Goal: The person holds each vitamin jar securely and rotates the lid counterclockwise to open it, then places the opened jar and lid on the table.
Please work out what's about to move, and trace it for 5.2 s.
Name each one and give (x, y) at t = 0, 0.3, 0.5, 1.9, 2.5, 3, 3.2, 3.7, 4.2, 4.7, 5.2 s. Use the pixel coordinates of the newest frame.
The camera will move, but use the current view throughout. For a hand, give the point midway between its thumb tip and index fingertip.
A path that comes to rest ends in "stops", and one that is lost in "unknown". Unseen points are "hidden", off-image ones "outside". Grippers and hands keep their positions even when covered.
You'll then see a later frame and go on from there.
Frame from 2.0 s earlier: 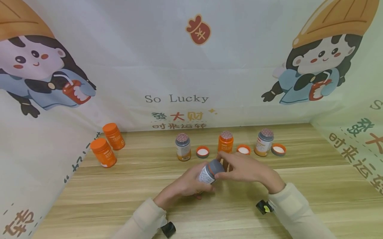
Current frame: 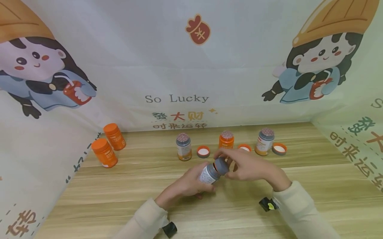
gray vitamin jar with white and yellow label: (207, 177) (207, 177) (209, 175) (280, 166) (280, 165) (276, 166) stops
gray lid with orange rim: (221, 166) (234, 156) (244, 151) (298, 149) (294, 165) (294, 170) stops
left hand: (209, 176) (210, 176) (213, 173) (273, 162) (261, 164) (229, 160) (208, 154) (138, 127) (105, 132) (107, 143) (118, 146)
right hand: (214, 163) (225, 156) (236, 150) (284, 146) (282, 164) (281, 167) (284, 163) (285, 133) (256, 128) (229, 148) (221, 156)

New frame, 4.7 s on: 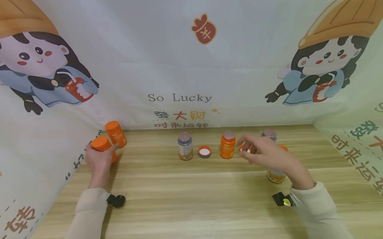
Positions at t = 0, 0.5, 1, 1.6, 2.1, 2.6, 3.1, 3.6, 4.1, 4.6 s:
orange vitamin jar with orange lid: (105, 150) (113, 151) (143, 159) (186, 174) (216, 179) (217, 178) (215, 179) stops
left hand: (108, 141) (119, 144) (152, 154) (187, 171) (215, 174) (217, 175) (216, 179) stops
right hand: (231, 149) (223, 157) (222, 159) (219, 161) (209, 164) (215, 165) stops

